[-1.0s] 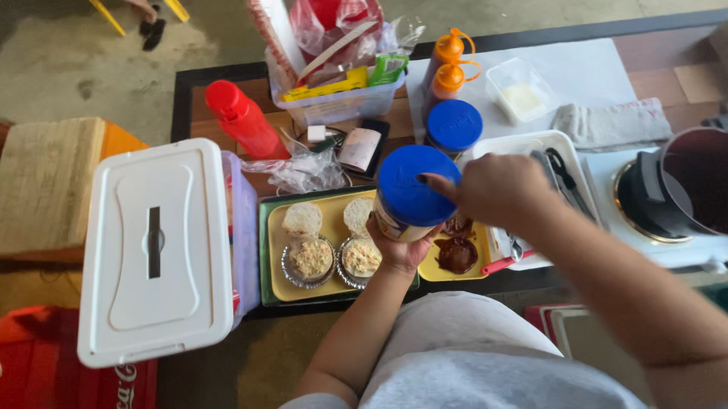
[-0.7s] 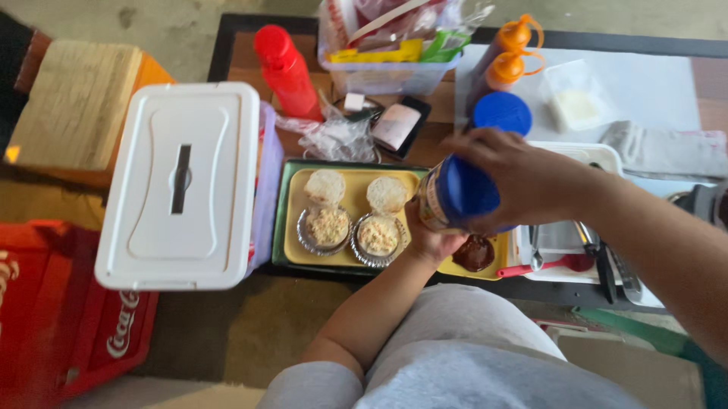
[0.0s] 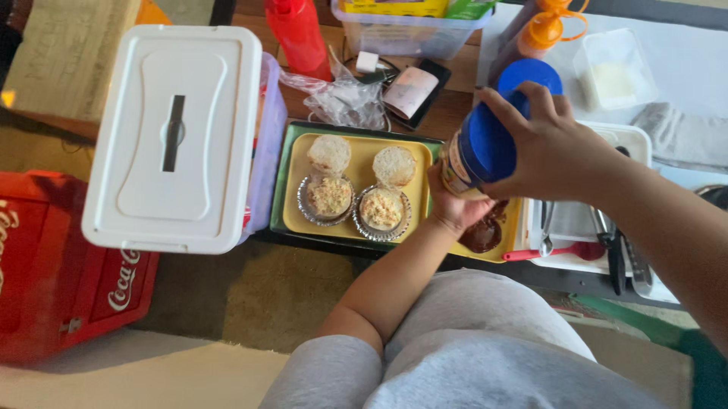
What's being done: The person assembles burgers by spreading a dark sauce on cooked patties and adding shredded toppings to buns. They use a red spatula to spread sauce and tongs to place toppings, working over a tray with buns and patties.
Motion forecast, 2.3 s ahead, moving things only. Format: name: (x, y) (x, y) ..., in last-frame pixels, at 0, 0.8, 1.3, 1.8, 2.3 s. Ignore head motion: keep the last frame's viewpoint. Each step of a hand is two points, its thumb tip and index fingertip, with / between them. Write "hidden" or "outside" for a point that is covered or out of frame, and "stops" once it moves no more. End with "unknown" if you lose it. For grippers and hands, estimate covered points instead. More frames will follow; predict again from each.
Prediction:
mayonnaise jar with blue lid: (478, 153) (442, 97) (459, 117) stops
sauce squeeze bottle with orange cap: (528, 43) (528, 43) (561, 41) (585, 40) outside
left hand: (435, 154)/(487, 135) (342, 156)/(356, 130) (377, 164)/(360, 130) (345, 190)/(335, 162) (381, 186)/(377, 155)
right hand: (487, 201)/(483, 92) (426, 129)/(438, 53) (480, 61)/(495, 37) (591, 2)/(597, 3) outside

